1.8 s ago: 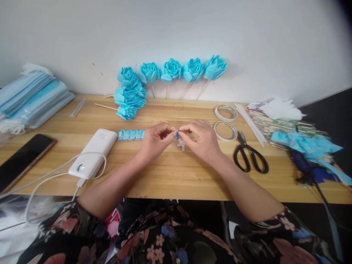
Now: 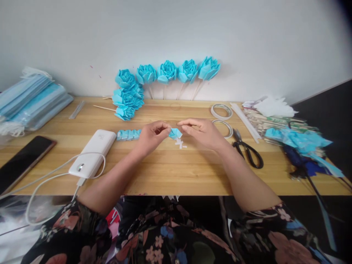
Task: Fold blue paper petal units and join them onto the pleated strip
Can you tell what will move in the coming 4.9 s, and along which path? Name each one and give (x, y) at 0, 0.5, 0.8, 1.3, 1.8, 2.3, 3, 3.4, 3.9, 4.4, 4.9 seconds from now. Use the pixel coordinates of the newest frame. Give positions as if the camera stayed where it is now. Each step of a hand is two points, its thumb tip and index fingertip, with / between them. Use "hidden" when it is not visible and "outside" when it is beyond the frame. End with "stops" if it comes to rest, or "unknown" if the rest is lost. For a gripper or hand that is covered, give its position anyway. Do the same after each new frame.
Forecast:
folded blue paper petal: (175, 133) (181, 125) (179, 126) (179, 126) (174, 128) (173, 130) (171, 133) stops
pleated blue petal strip: (132, 135) (132, 135) (132, 135) (154, 137) (144, 140) (153, 137) (147, 141) (147, 139) (138, 146) stops
left hand: (172, 129)/(171, 134) (164, 119)/(164, 123) (157, 126)/(157, 129) (156, 129)/(157, 131) (156, 127)/(155, 127) (160, 130)/(163, 125) (161, 129)/(163, 131) (161, 128)/(161, 131) stops
right hand: (183, 128)/(177, 127) (186, 122)/(183, 125) (184, 122)/(183, 126) (184, 122)/(182, 126) (181, 125)/(180, 126) (180, 126)/(174, 118) (165, 133)/(162, 116) (168, 132)/(169, 137) stops

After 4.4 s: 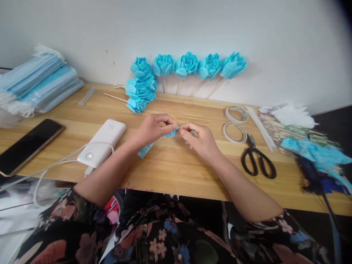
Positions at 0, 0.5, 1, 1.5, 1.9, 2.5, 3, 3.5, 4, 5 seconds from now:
folded blue paper petal: (194, 133) (194, 133) (194, 133) (194, 133) (196, 124) (194, 130) (186, 132) (185, 132) stops
pleated blue petal strip: (154, 143) (155, 143) (156, 144) (160, 144) (160, 145) (159, 145) (158, 145) (161, 143) stops
small white tape backing: hidden (178, 129) (199, 148) (199, 167) stops
right hand: (179, 130)/(179, 134) (180, 130)/(180, 135) (196, 136)/(199, 144) (202, 119)/(196, 117) (191, 120)/(188, 120) (191, 127)/(192, 122) (186, 131)/(184, 121) (184, 130)/(182, 122) stops

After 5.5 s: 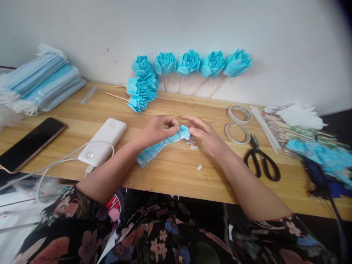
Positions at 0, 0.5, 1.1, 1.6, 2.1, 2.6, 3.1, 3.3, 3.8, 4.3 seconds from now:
folded blue paper petal: (185, 132) (184, 127) (184, 124) (184, 127) (184, 131) (191, 126) (190, 131) (190, 131) (186, 131) (181, 123)
pleated blue petal strip: (161, 144) (160, 143) (163, 143) (163, 144) (164, 145) (171, 137) (169, 126) (169, 126) (164, 126) (162, 121)
left hand: (181, 128)/(176, 132) (179, 124)/(174, 127) (182, 124)/(177, 127) (182, 125)/(177, 129) (182, 129)/(177, 133) (177, 113)/(176, 120) (167, 148)/(169, 143) (178, 179)/(185, 175) (180, 222)/(189, 219) (165, 139)/(169, 133)
right hand: (186, 128)/(180, 118) (180, 135)/(178, 115) (178, 137)/(177, 116) (178, 135)/(177, 118) (190, 127)/(185, 116) (194, 124)/(193, 116) (202, 114)/(200, 112) (210, 107)/(203, 117) (189, 135)/(187, 120) (187, 124)/(178, 110)

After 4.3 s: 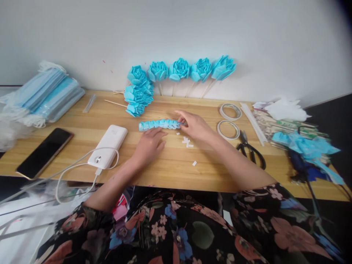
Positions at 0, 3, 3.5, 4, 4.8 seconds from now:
right hand: (182, 125)/(173, 112) (186, 186)/(183, 194) (191, 199)/(190, 200) (304, 159)/(304, 149) outside

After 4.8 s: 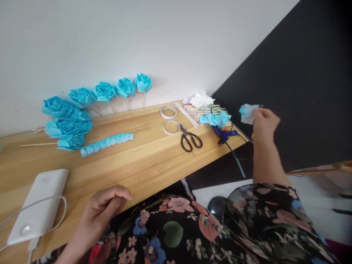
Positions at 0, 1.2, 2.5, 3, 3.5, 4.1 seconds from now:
blue and white paper square: (249, 114) (135, 141) (144, 129) (147, 130) (147, 134) (141, 134)
creased blue and white paper piece: (247, 114) (138, 156) stops
left hand: (124, 195)/(127, 200) (130, 138)/(129, 143) (124, 140)/(128, 137) (128, 144)/(133, 141) (120, 142)/(127, 134) (123, 146)/(130, 143)
right hand: (251, 112)/(244, 109) (142, 145)/(136, 140) (144, 126)/(143, 117) (146, 127)/(147, 120) (149, 127)/(147, 122) (139, 140)/(134, 139)

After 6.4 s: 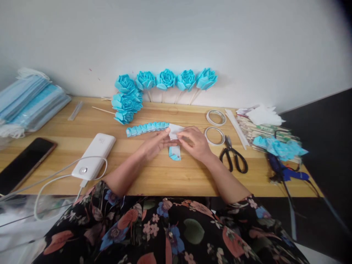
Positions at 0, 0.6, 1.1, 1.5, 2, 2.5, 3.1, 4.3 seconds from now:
left hand: (173, 128)/(178, 134) (172, 132)/(171, 130) (179, 137)/(178, 141) (178, 139)/(176, 141) (177, 138)/(173, 143) (178, 138)/(173, 142) (176, 137)/(172, 140) (175, 136)/(171, 142)
right hand: (180, 138)/(176, 137) (181, 137)/(181, 133) (187, 136)/(179, 136) (191, 128)/(182, 122) (183, 137)/(182, 124) (183, 136)/(182, 124) (181, 138)/(176, 138) (194, 126)/(188, 123)

